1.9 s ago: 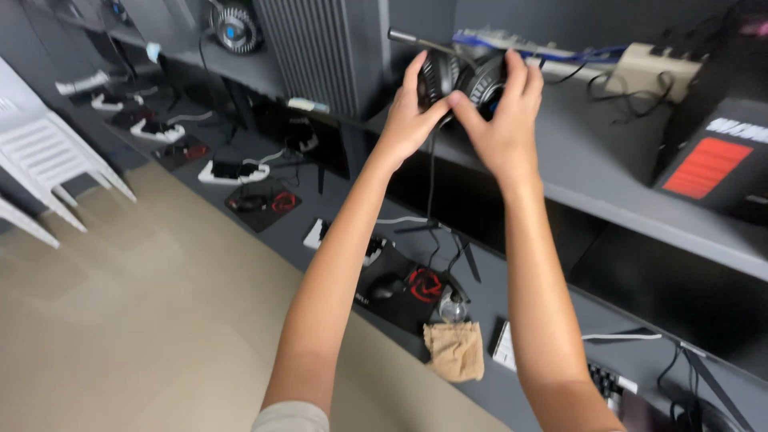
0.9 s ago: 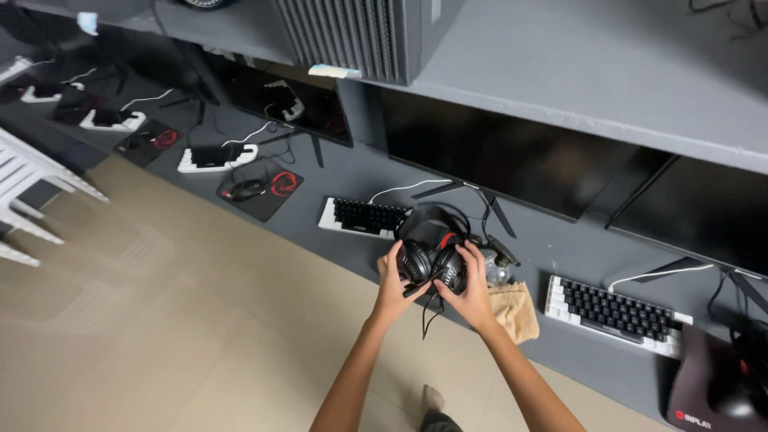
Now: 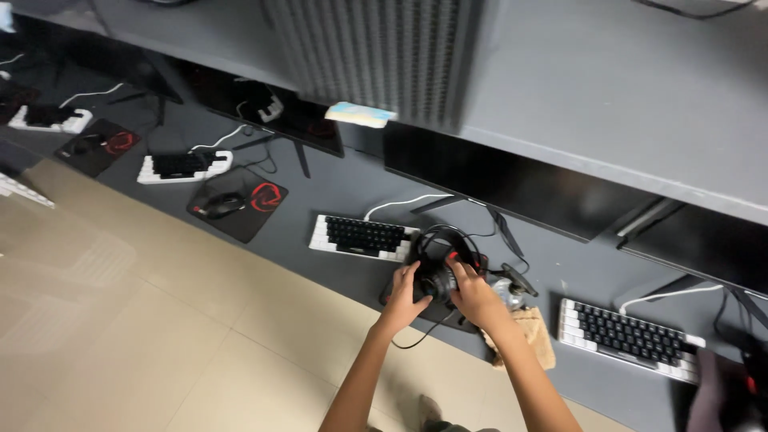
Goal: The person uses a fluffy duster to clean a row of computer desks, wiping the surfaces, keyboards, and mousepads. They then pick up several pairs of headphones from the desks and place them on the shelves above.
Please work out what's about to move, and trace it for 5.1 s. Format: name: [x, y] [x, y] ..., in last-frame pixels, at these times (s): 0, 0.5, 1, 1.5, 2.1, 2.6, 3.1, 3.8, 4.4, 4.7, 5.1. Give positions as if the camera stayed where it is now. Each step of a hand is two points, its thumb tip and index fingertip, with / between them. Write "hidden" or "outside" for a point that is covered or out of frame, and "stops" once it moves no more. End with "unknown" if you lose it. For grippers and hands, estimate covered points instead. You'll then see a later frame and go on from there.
black headset with microphone: outside outside outside outside [73, 34] [200, 193] [265, 206] [273, 206] stops
left hand: [430, 299]/[418, 261] [297, 286]/[292, 251] [113, 104]/[78, 63] outside [22, 100]/outside [158, 223]/[141, 181] [243, 223]/[229, 191] [139, 190]/[139, 168] outside outside outside
right hand: [453, 291]/[451, 258] [295, 285]/[302, 248] [109, 107]/[91, 56] outside [17, 97]/outside [164, 223]/[177, 193] [234, 217]/[251, 195] [137, 184]/[138, 162] outside outside outside

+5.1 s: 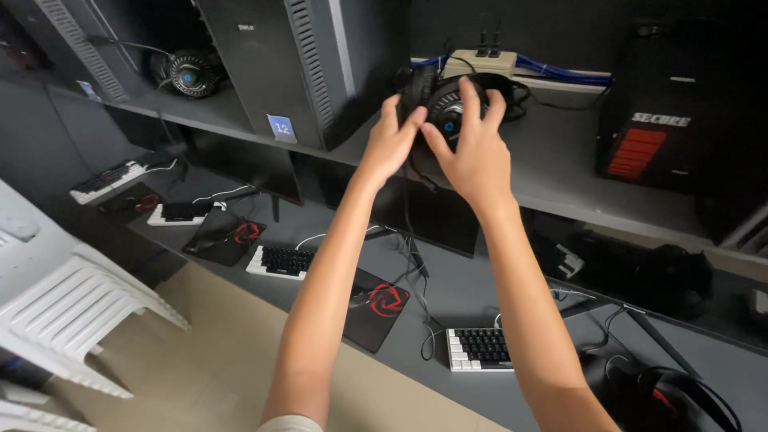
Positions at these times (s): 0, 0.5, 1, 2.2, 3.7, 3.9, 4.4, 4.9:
black headset with microphone: [446, 106] [395, 153] [355, 283] [412, 305] stops
black headset with microphone: [186, 72] [186, 72] [186, 72] [186, 72] [186, 72] [179, 67] [165, 71] [154, 201]
left hand: [422, 110]/[403, 95] [337, 176]/[347, 138] [338, 329]/[322, 266] [397, 327]/[398, 328] [131, 110]/[121, 89] [146, 77]/[126, 52] [126, 92]/[106, 62] [111, 228]/[86, 190]
right hand: [426, 128]/[467, 79] [381, 214]/[439, 176] [357, 338]/[367, 306] [436, 327]/[424, 334] [135, 110]/[131, 80] [156, 82]/[156, 45] [131, 87]/[140, 51] [116, 225]/[117, 196]

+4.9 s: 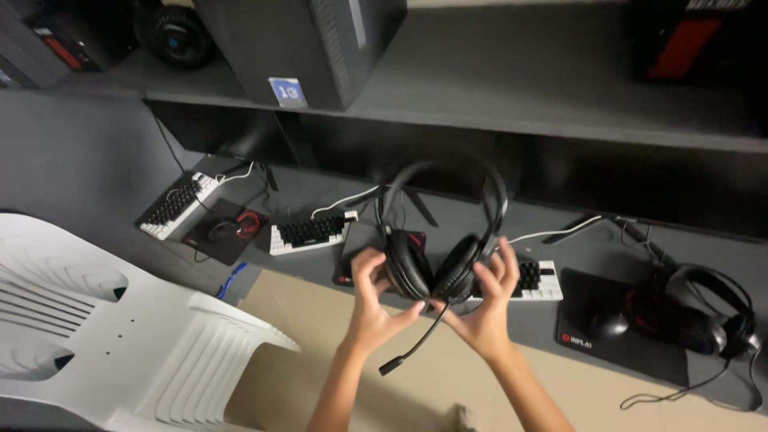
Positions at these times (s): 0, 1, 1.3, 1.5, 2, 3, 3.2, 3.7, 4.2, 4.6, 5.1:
black headset with microphone: [437, 246] [415, 253] stops
black headset with microphone: [175, 35] [175, 35] [175, 35] [175, 35] [175, 35] [97, 108] [136, 175] [230, 218] [244, 214] stops
left hand: [419, 304]/[380, 256] [392, 281]/[384, 253] [345, 263]/[346, 242] [294, 248]/[297, 228] [132, 91]/[122, 71] [86, 157]/[31, 116] [132, 216]/[96, 186] [231, 237]/[211, 218] [237, 259]/[225, 242] [274, 268]/[278, 258] outside
right hand: [435, 299]/[482, 266] [418, 274]/[429, 239] [350, 257]/[358, 228] [285, 248]/[292, 223] [135, 102]/[106, 59] [116, 157]/[77, 120] [143, 210]/[115, 185] [222, 236]/[224, 203] [241, 246]/[246, 215] [272, 270]/[288, 245] outside

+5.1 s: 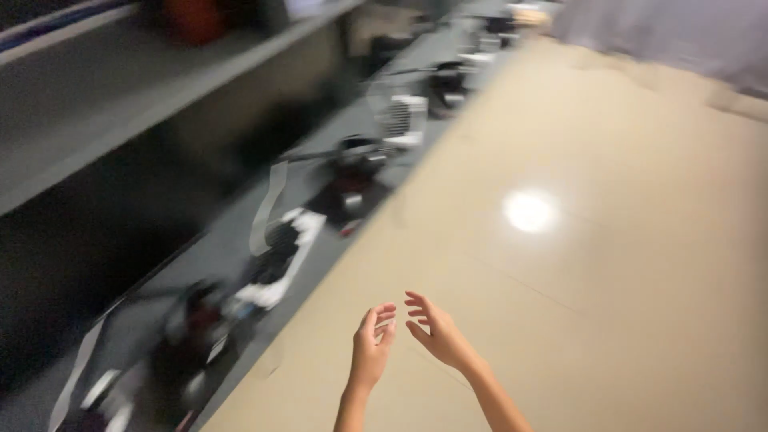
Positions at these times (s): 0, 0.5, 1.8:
left hand: [392, 320]/[391, 306] [614, 256]/[620, 247] outside
right hand: [407, 324]/[407, 293] [627, 268]/[640, 251] outside

